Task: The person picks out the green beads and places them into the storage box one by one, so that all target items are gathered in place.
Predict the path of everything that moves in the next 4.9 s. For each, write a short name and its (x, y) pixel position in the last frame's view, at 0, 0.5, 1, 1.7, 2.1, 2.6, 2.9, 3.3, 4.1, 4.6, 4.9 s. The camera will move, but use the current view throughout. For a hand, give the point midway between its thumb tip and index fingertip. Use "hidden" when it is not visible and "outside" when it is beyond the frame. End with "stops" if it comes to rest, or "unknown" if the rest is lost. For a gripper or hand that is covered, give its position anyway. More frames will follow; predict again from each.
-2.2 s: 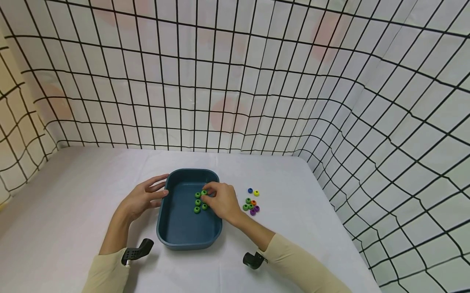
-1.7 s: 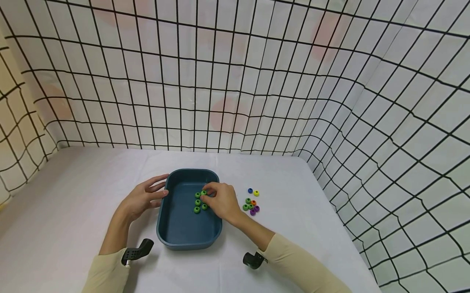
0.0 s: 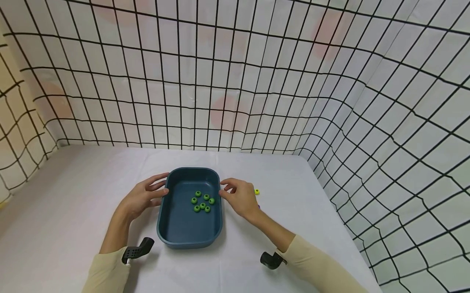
green bead: (246, 206) (246, 206) (246, 206) (246, 206) (246, 206) (245, 205) (245, 204) (244, 203) (239, 194) (233, 188) (225, 184)
right hand: (224, 187) (238, 191) (248, 201) (249, 206) (249, 206) (248, 206) (247, 204) (246, 203) (241, 194) (235, 187) (226, 183)

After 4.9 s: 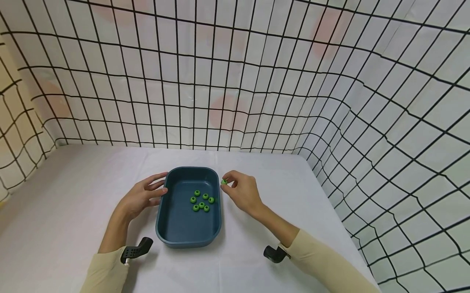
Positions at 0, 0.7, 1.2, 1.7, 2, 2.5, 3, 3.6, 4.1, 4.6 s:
green bead: (224, 183) (204, 178) (200, 180) (200, 181) (199, 185) (200, 189) (201, 190) (199, 198) stops
right hand: (225, 182) (206, 179) (202, 180) (200, 182) (200, 185) (202, 188) (203, 189) (204, 188) (206, 186) (216, 186)

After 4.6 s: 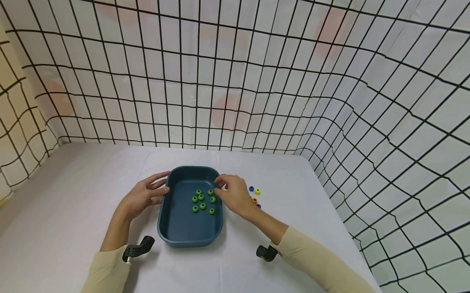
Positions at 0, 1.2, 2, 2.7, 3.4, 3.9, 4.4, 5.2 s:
green bead: (249, 199) (249, 199) (249, 199) (249, 198) (249, 198) (250, 196) (250, 191) (240, 184)
right hand: (218, 186) (250, 198) (253, 200) (252, 200) (251, 200) (252, 198) (252, 191) (242, 185)

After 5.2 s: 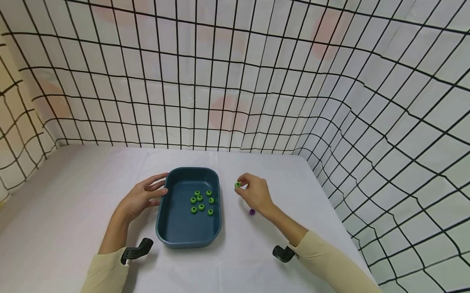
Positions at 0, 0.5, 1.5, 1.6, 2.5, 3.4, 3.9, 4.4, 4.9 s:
green bead: (238, 185) (224, 184) (211, 189) (210, 189) (208, 190) (207, 195) stops
right hand: (240, 185) (227, 185) (213, 189) (212, 189) (210, 191) (210, 191) (212, 188) (223, 186) (238, 190)

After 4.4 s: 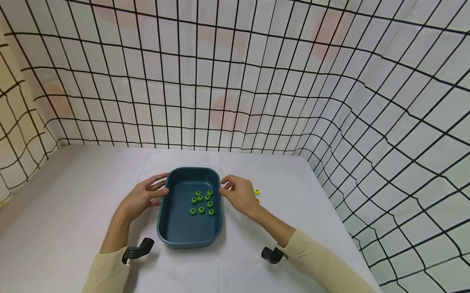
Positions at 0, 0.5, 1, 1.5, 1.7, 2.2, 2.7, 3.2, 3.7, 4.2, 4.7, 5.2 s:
green bead: (251, 204) (251, 204) (251, 204) (251, 204) (251, 204) (251, 204) (251, 204) (252, 203) (252, 202) (252, 198) (251, 193) (250, 193)
right hand: (224, 186) (239, 190) (254, 195) (264, 194) (263, 197) (257, 201) (255, 203) (254, 202) (254, 202) (254, 199) (252, 195) (250, 194)

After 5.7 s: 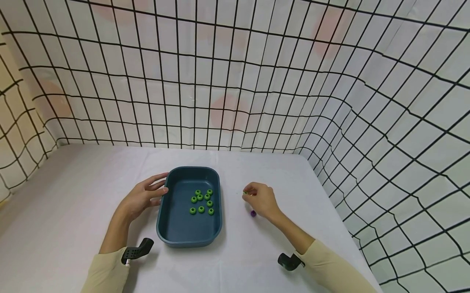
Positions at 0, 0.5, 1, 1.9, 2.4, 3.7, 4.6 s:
green bead: (246, 193) (242, 193) (234, 191) (210, 190) (205, 192) stops
right hand: (247, 194) (243, 193) (234, 191) (210, 191) (205, 193) stops

